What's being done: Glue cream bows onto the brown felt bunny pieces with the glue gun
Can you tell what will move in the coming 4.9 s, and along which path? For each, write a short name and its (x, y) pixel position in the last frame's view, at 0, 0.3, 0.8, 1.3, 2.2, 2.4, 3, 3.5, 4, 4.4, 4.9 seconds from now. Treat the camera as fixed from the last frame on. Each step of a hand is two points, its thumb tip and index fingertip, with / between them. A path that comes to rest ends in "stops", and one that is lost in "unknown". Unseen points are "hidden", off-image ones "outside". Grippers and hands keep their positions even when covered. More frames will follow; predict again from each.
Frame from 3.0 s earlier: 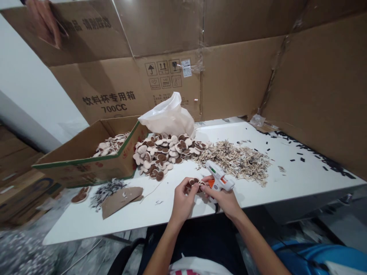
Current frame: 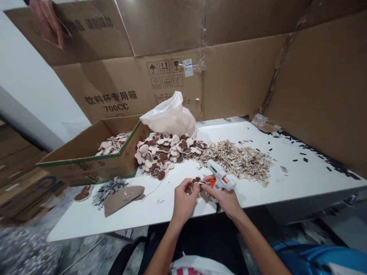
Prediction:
white hot glue gun: (220, 177) (219, 178) (221, 176) (220, 177) (222, 176) (222, 176) (214, 182) (212, 185) stops
brown felt bunny piece: (196, 183) (195, 184) (197, 182) (196, 183) (196, 181) (196, 180) (182, 173) stops
cream string bow: (198, 183) (198, 184) (198, 182) (198, 183) (198, 182) (196, 180) (181, 173) stops
left hand: (200, 183)/(200, 186) (199, 183)/(200, 187) (199, 184)/(201, 186) (200, 183)/(200, 189) (199, 185)/(200, 187) (198, 182)/(198, 182) (182, 177)/(178, 175) stops
right hand: (203, 184)/(206, 180) (202, 186)/(204, 182) (204, 183)/(206, 179) (203, 185)/(205, 181) (205, 184)/(207, 180) (207, 178)/(207, 177) (205, 186)/(202, 196) (204, 193)/(205, 205) (206, 194)/(207, 206) stops

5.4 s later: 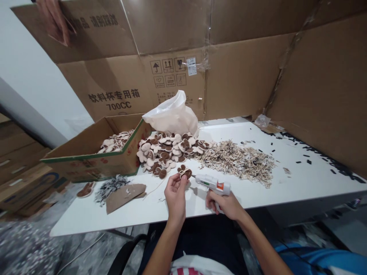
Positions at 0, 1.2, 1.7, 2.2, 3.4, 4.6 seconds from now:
white hot glue gun: (214, 185) (215, 182) (225, 178) (235, 173) (230, 175) (224, 177)
brown felt bunny piece: (185, 172) (185, 172) (208, 184) (217, 176) (212, 180) (205, 181)
cream string bow: (183, 173) (184, 172) (207, 182) (220, 174) (214, 178) (207, 181)
left hand: (185, 177)/(181, 175) (184, 175)/(181, 174) (204, 185)/(203, 181) (206, 188)/(209, 186) (202, 185)/(204, 187) (203, 187)/(203, 188)
right hand: (209, 195)/(209, 206) (206, 186)/(204, 191) (211, 180)/(211, 182) (221, 172)/(225, 176) (216, 174)/(218, 179) (209, 178)/(212, 181)

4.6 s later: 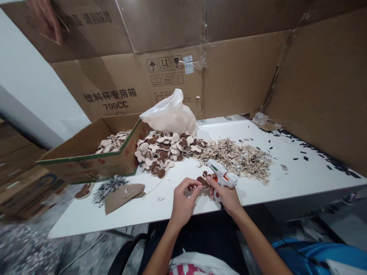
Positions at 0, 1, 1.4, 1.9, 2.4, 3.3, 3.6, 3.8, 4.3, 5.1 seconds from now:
left hand: (201, 186)/(202, 187) (201, 185)/(201, 186) (198, 185)/(196, 180) (204, 186)/(203, 189) (204, 187)/(202, 193) (204, 187)/(201, 194) stops

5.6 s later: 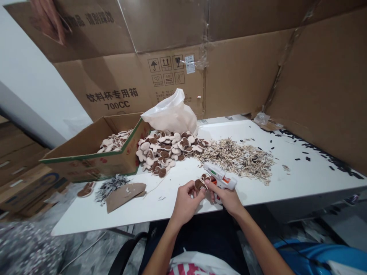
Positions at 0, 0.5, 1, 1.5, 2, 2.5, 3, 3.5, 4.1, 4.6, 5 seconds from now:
brown felt bunny piece: (201, 183) (201, 182) (201, 183) (200, 181) (200, 181) (198, 180) (196, 178) (197, 180) (178, 178) (72, 148) hidden
cream string bow: (204, 183) (204, 182) (204, 183) (203, 181) (202, 181) (200, 181) (197, 178) (199, 180) (179, 177) (72, 149) hidden
left hand: (205, 188)/(201, 195) (204, 186)/(202, 195) (204, 186)/(202, 194) (199, 181)/(199, 189) (198, 182)/(198, 189) (195, 181)/(196, 188) (193, 179)/(192, 178) (196, 187)/(191, 175) (178, 182)/(173, 176) (83, 153)/(58, 157) (106, 148)/(103, 149)
right hand: (206, 180)/(207, 184) (207, 180)/(208, 183) (207, 180)/(208, 184) (206, 181)/(207, 187) (209, 177)/(210, 182) (212, 174)/(210, 178) stops

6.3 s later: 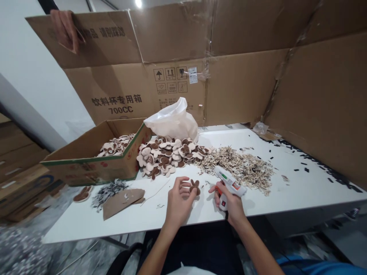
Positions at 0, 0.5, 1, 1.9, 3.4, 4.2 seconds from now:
white hot glue gun: (229, 183) (231, 185) (219, 195) stops
left hand: (197, 188)/(191, 181) (193, 188)/(187, 184) (190, 187)/(186, 183) (191, 189)/(187, 186) stops
right hand: (218, 182)/(216, 190) (220, 184)/(214, 194) (209, 198)/(209, 207) (209, 199)/(211, 212) (209, 199)/(213, 214) (209, 200)/(211, 210)

